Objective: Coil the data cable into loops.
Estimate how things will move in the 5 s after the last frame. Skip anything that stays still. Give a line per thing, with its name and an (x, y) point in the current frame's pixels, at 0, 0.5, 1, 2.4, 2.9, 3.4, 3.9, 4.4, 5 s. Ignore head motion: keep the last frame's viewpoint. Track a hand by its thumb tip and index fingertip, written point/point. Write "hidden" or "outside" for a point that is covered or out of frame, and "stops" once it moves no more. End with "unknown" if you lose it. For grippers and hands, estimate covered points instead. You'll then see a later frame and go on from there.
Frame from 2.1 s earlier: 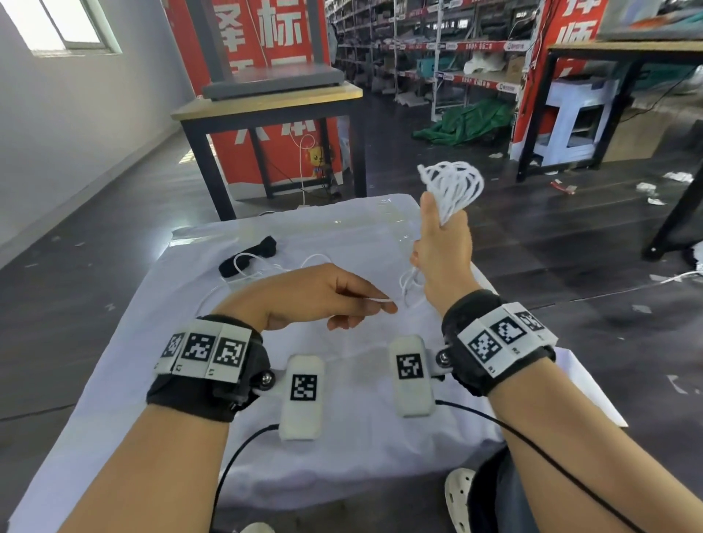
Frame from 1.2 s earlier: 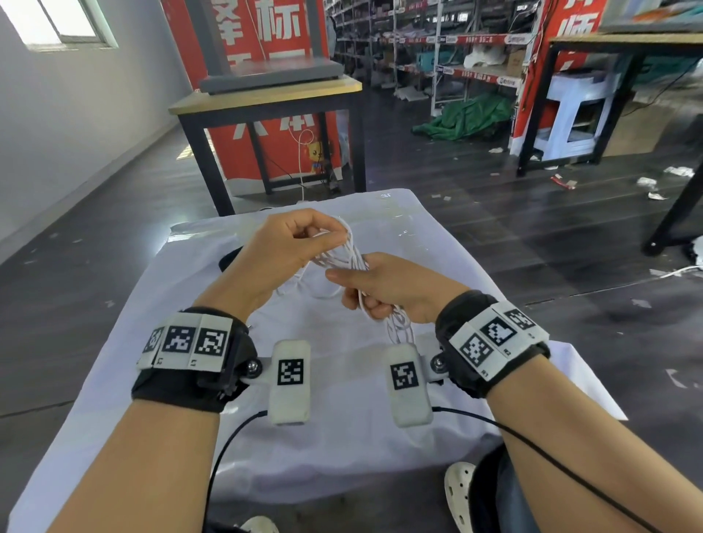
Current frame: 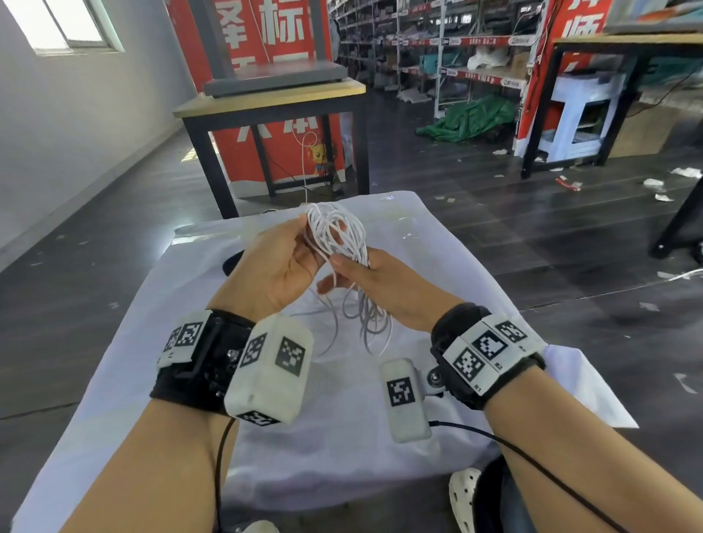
white data cable: (351, 247) (408, 213) (414, 217) (436, 209) (439, 209) (433, 218) (416, 225) (409, 229) (380, 273)
left hand: (310, 217)/(329, 215) (350, 259)/(354, 259) (364, 268)/(375, 267) (348, 287)/(354, 262) (261, 253)/(270, 238) (214, 285)/(236, 259) (339, 256)/(354, 252) (314, 330)/(332, 301) (304, 292)/(297, 293)
right hand: (331, 255)/(319, 258) (383, 219)/(385, 229) (389, 213)/(391, 223) (416, 213)/(415, 215) (422, 221)/(419, 221) (422, 228)/(418, 232) (403, 234)/(399, 239) (407, 235)/(410, 245) (383, 286)/(382, 293)

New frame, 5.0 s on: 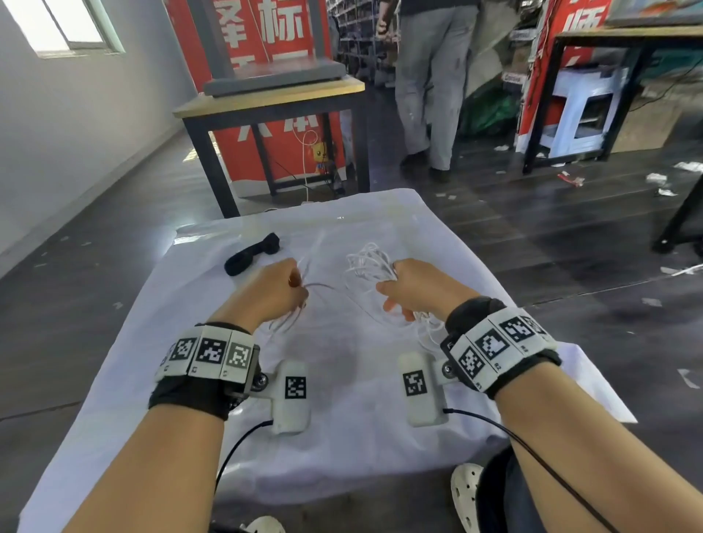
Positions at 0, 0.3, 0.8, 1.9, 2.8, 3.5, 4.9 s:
white data cable: (379, 270) (375, 266) (396, 234) (435, 214) (392, 225) (352, 263) (350, 258)
left hand: (305, 290)/(297, 291) (301, 248)/(302, 251) (327, 260)/(329, 264) (211, 256)/(216, 247) (329, 223)/(346, 245) (355, 221)/(333, 214) (258, 210)/(274, 217)
right hand: (383, 284)/(382, 290) (371, 282)/(370, 289) (385, 240)/(379, 246) (412, 223)/(413, 235) (362, 221)/(373, 255) (320, 274)/(346, 304) (337, 244)/(360, 286)

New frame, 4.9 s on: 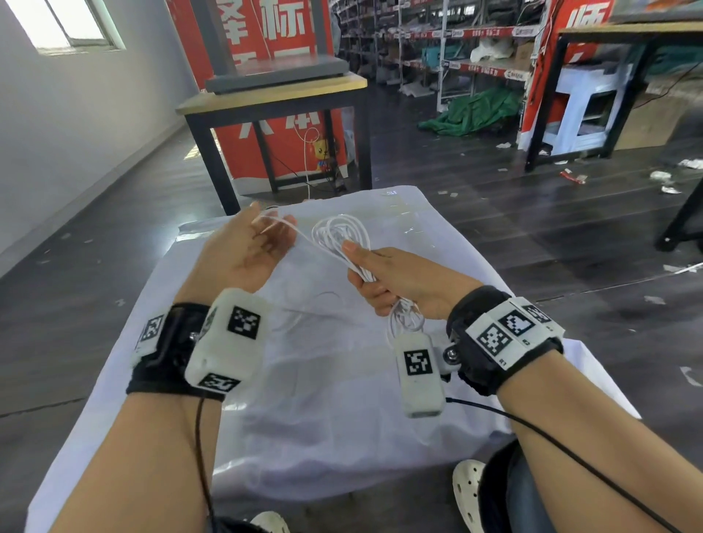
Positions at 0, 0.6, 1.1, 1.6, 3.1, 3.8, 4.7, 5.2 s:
white data cable: (354, 255) (334, 263) (351, 229) (423, 206) (448, 200) (433, 179) (371, 243) (372, 263)
left hand: (262, 207)/(278, 214) (316, 221)/(333, 237) (291, 172)/(316, 196) (354, 242)/(366, 248) (386, 247)/(395, 275) (379, 305)/(397, 309) (343, 244)/(344, 239) (300, 232)/(310, 224)
right hand: (341, 241)/(364, 283) (337, 285)/(354, 284) (337, 248)/(351, 257) (397, 193)/(397, 224) (418, 195)/(423, 200) (430, 209)/(431, 197) (350, 255)/(347, 273) (365, 283)/(365, 289)

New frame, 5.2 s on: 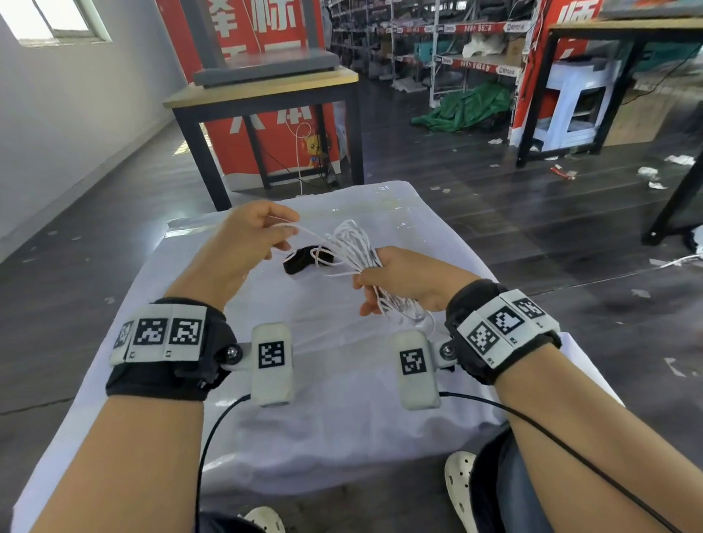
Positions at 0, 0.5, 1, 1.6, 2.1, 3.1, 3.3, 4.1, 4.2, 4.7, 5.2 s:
white data cable: (362, 257) (359, 234) (355, 235) (370, 217) (404, 203) (461, 189) (389, 223) (360, 252) (357, 250) (365, 227) (357, 232)
left hand: (290, 226)/(300, 218) (293, 196)/(311, 201) (310, 202)/(344, 210) (353, 217)/(367, 241) (387, 253)/(396, 261) (327, 269)/(339, 270) (343, 283)/(358, 289) (313, 260)/(325, 245) (304, 245)/(313, 234) (297, 210)/(301, 207) (304, 209)/(307, 200)
right hand: (356, 277)/(356, 283) (337, 246)/(336, 260) (332, 244)/(324, 241) (348, 228)/(346, 243) (376, 196)/(377, 204) (448, 190)/(443, 198) (368, 220)/(376, 246) (343, 271)/(344, 273) (341, 267)/(343, 271) (344, 238)/(330, 237) (334, 242)/(334, 244)

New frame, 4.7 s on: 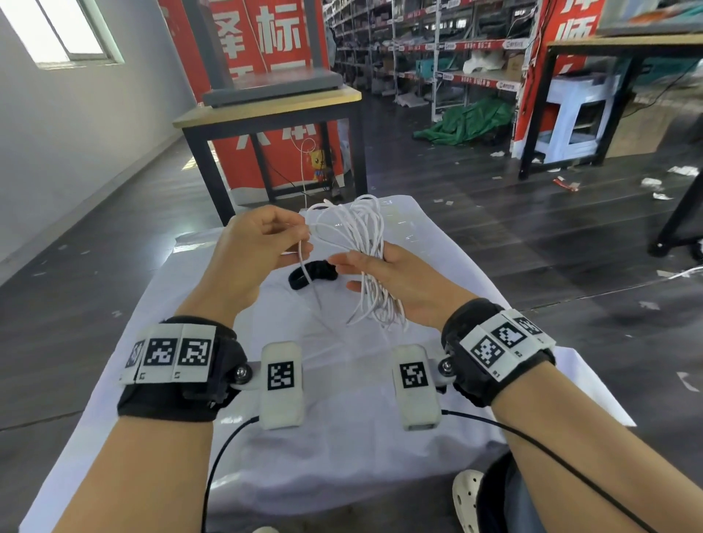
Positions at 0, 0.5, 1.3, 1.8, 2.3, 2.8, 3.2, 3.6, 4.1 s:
white data cable: (369, 244) (362, 249) (415, 225) (379, 251) (371, 255) (347, 291) (343, 288) (332, 285) (334, 288)
left hand: (303, 228)/(306, 225) (309, 227)/(312, 218) (292, 338)/(296, 324) (337, 272)/(344, 270) (336, 251)/(334, 227) (331, 282)/(342, 284) (339, 296)/(331, 291) (323, 295)/(321, 288) (323, 295)/(326, 294)
right hand: (349, 255)/(335, 254) (339, 259)/(338, 261) (395, 223)/(402, 241) (357, 254)/(348, 258) (352, 265)/(356, 271) (333, 314)/(339, 314) (342, 307)/(330, 279) (333, 305)/(323, 268) (318, 293)/(328, 297)

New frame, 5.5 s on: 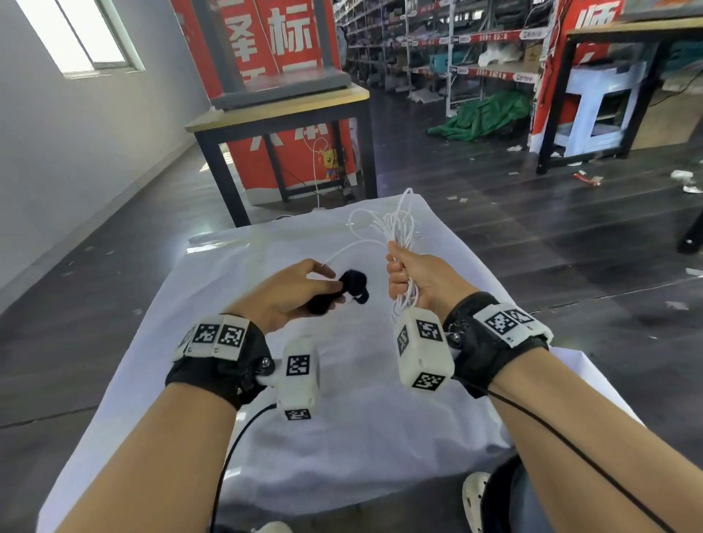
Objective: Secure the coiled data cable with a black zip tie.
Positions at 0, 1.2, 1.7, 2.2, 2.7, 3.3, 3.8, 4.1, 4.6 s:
white data cable: (400, 236) (392, 245) (387, 240) (384, 243) (363, 254) (363, 259) (371, 259) (374, 255) (377, 257)
black strap tie: (342, 290) (344, 293) (370, 284) (338, 257) (324, 268) (302, 255) (322, 309) (352, 285) (293, 275)
left hand: (340, 283)/(335, 278) (345, 281)/(343, 294) (366, 279)/(366, 266) (320, 257)/(332, 256) (311, 245)/(326, 237) (262, 230)/(279, 236) (312, 250)/(315, 252) (349, 268)/(357, 277) (284, 251)/(293, 239)
right hand: (388, 245)/(390, 259) (376, 250)/(381, 263) (372, 246)/(379, 260) (369, 248)/(377, 257) (350, 259)/(347, 269) (351, 272)/(353, 281) (358, 270)/(363, 277) (358, 263)/(364, 271) (364, 267)/(368, 275)

